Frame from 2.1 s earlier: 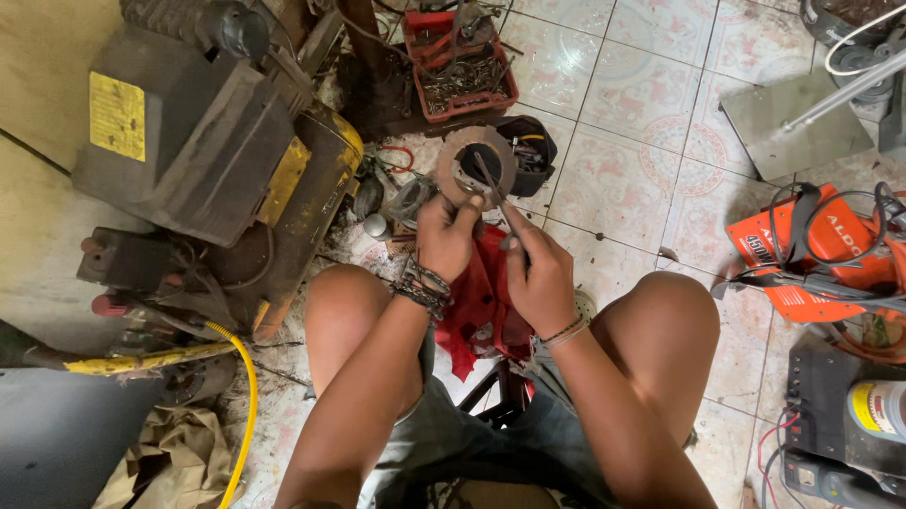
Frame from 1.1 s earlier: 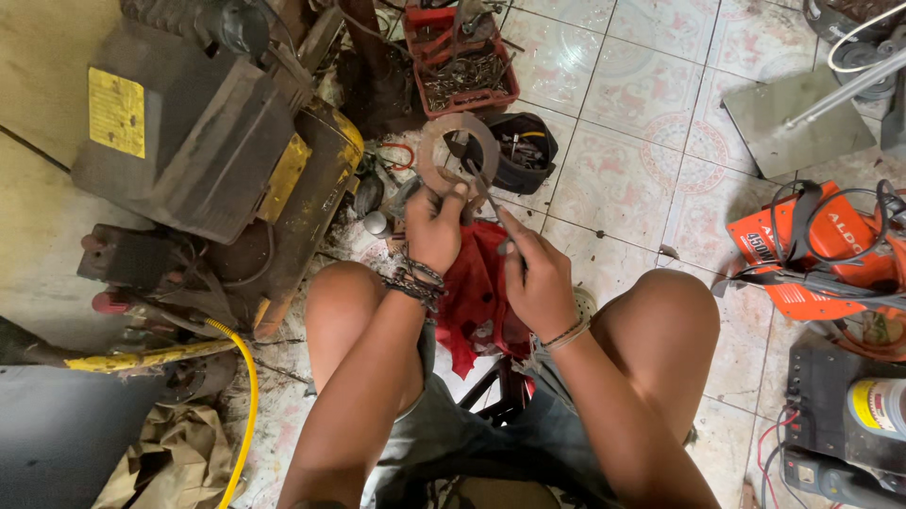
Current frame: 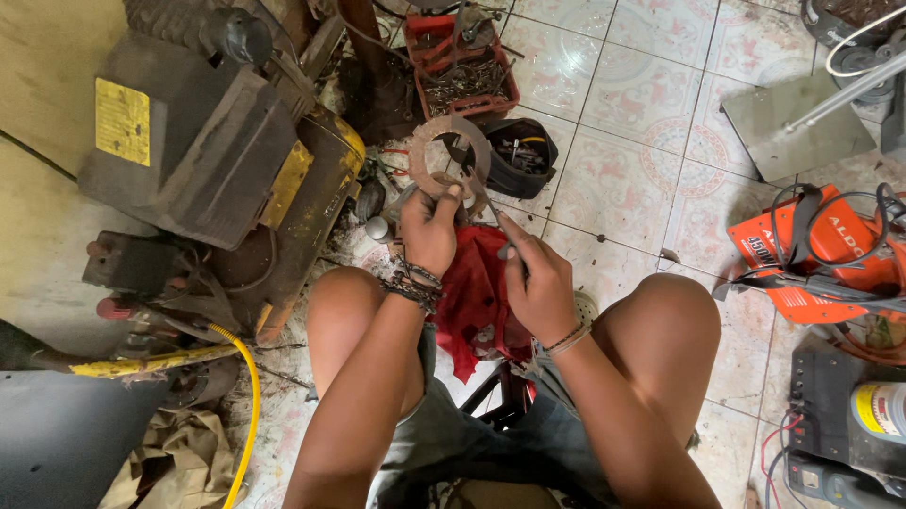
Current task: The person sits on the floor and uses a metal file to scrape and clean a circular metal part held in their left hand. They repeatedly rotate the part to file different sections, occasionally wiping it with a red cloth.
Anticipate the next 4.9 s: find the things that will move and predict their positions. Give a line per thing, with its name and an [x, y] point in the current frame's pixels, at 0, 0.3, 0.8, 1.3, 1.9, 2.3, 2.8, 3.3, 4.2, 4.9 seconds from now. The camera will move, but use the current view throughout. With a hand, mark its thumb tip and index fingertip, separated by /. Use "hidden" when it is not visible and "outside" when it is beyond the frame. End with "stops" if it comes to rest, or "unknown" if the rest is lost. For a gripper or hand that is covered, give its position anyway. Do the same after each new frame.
rusty metal ring plate: [449, 157] [453, 158] [450, 157] [446, 157] [466, 166] [469, 165] [450, 161] [457, 161] [478, 163] [447, 156]
left hand: [446, 191]/[458, 207] [457, 193]/[467, 211] [453, 189]/[467, 207] [446, 187]/[460, 207] [465, 199]/[472, 219] [463, 195]/[472, 217] [458, 194]/[466, 212] [451, 191]/[462, 214] [461, 191]/[471, 185] [449, 185]/[463, 202]

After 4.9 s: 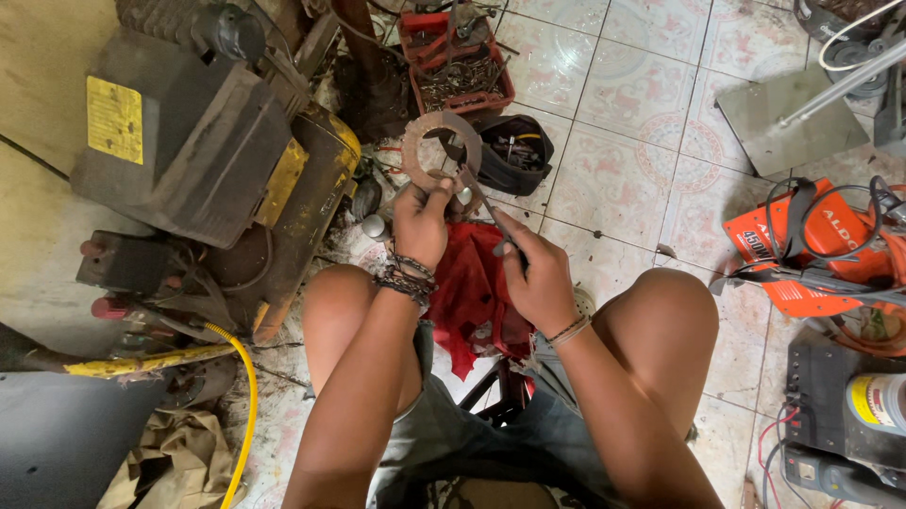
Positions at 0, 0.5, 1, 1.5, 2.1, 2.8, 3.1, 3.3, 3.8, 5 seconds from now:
rusty metal ring plate: [442, 153] [448, 156] [447, 158] [446, 156] [418, 149] [419, 145] [422, 146] [423, 146] [433, 153] [439, 154]
left hand: [445, 182]/[458, 198] [448, 187]/[460, 199] [447, 188]/[459, 197] [447, 188]/[457, 196] [427, 179]/[438, 193] [425, 179]/[439, 195] [428, 179]/[442, 190] [428, 179]/[443, 194] [439, 182]/[448, 205] [435, 183]/[449, 208]

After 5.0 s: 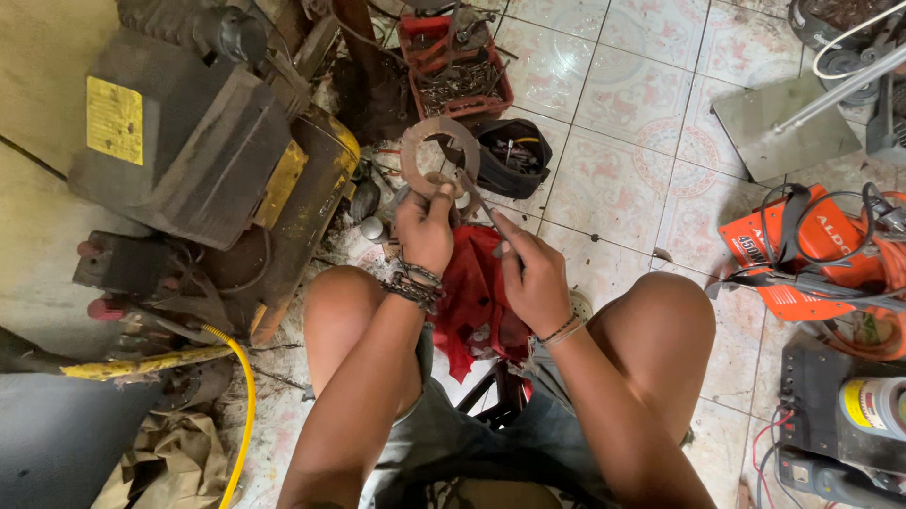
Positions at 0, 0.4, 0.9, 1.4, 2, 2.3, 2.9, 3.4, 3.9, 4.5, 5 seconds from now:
rusty metal ring plate: [440, 157] [445, 158] [442, 154] [474, 171] [467, 169] [466, 167] [464, 168] [467, 170] [444, 159] [449, 159] [392, 137]
left hand: [436, 186]/[450, 211] [448, 190]/[462, 213] [442, 184]/[452, 206] [472, 202]/[472, 223] [466, 200]/[474, 209] [462, 197]/[471, 210] [463, 197]/[469, 222] [469, 200]/[472, 219] [442, 189]/[456, 202] [446, 190]/[459, 199] [407, 169]/[422, 177]

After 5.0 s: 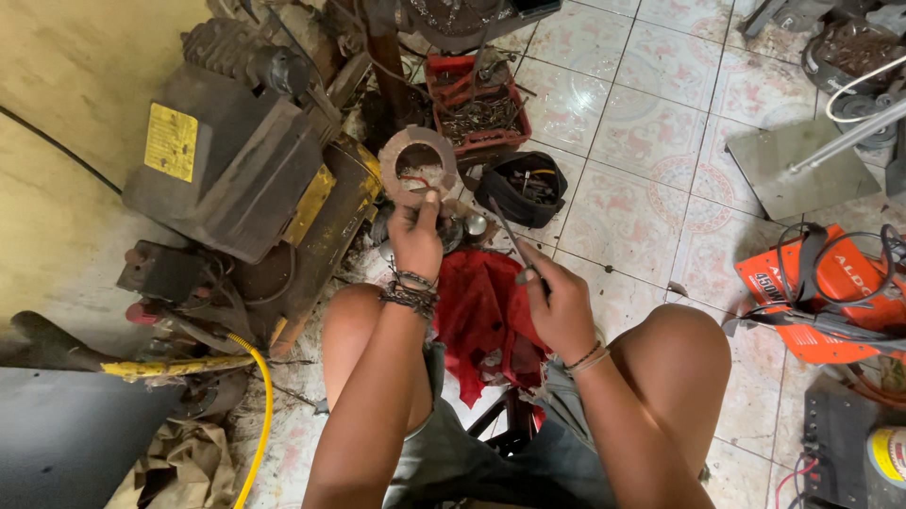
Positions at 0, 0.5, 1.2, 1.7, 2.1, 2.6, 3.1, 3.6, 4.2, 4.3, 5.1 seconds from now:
rusty metal ring plate: [418, 165] [493, 196] [447, 177] [453, 176] [454, 178] [467, 183] [474, 184] [488, 191] [500, 199] [500, 194] [469, 180]
left hand: [430, 196]/[443, 203] [484, 213]/[490, 216] [449, 207]/[460, 224] [455, 207]/[466, 223] [451, 208]/[461, 227] [467, 210]/[474, 234] [470, 212]/[477, 236] [484, 214]/[487, 242] [497, 226]/[495, 247] [497, 218]/[500, 239] [461, 206]/[471, 228]

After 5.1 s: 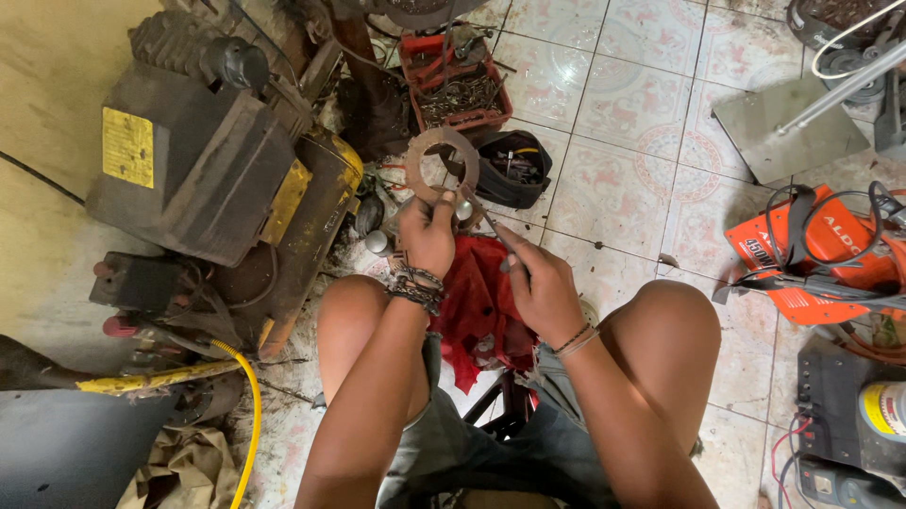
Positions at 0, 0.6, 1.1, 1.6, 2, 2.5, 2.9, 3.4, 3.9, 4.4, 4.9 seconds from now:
rusty metal ring plate: [442, 165] [443, 168] [435, 164] [431, 165] [436, 169] [429, 166] [438, 161] [472, 170] [467, 173] [482, 182] [469, 178]
left hand: [436, 193]/[448, 215] [441, 191]/[453, 207] [432, 193]/[444, 213] [429, 194]/[440, 217] [433, 192]/[446, 214] [432, 197]/[442, 217] [444, 194]/[455, 213] [460, 197]/[467, 204] [465, 203]/[476, 210] [479, 211]/[485, 222] [466, 208]/[477, 212]
right hand: [517, 257]/[496, 228] [515, 256]/[495, 228] [514, 257]/[495, 229] [514, 259]/[495, 229] [514, 260]/[495, 230] [517, 261]/[495, 233] [527, 254]/[514, 223] [521, 247]/[506, 216] [522, 248]/[508, 215] [519, 246]/[508, 211] [514, 249]/[500, 214]

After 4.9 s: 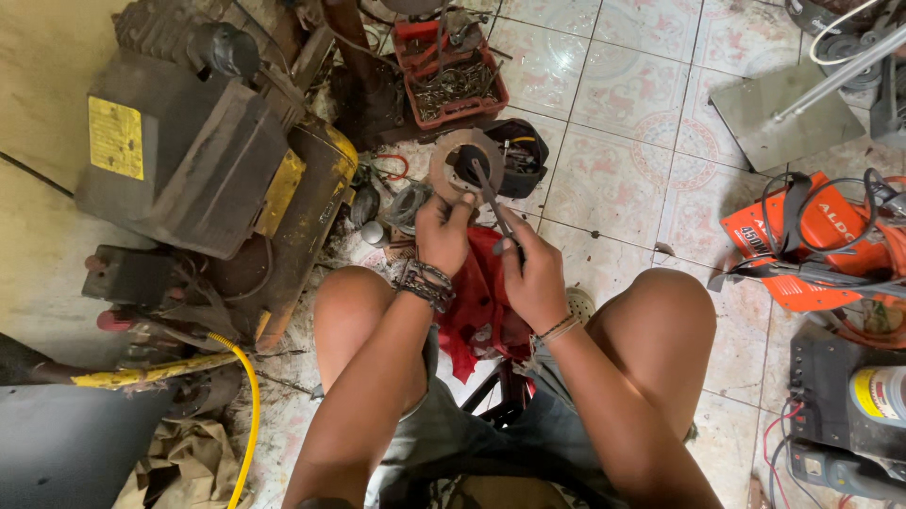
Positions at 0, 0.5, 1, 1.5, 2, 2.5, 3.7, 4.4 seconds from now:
rusty metal ring plate: [466, 167] [449, 160] [434, 156] [406, 148] [500, 181] [456, 165] [453, 133] [449, 133]
thin flat metal file: [494, 202] [489, 211] [486, 214] [480, 220] [544, 196] [468, 153] [452, 127] [443, 128]
left hand: [463, 198]/[474, 201] [449, 186]/[456, 211] [436, 187]/[445, 186] [418, 182]/[423, 174] [504, 216]/[507, 224] [459, 177]/[455, 156] [421, 121]/[438, 130] [417, 129]/[431, 122]
right hand: [511, 239]/[498, 204] [510, 245]/[495, 212] [511, 248]/[492, 215] [511, 253]/[489, 222] [532, 202]/[517, 206] [467, 166]/[471, 174] [472, 184]/[459, 127] [471, 194]/[448, 136]

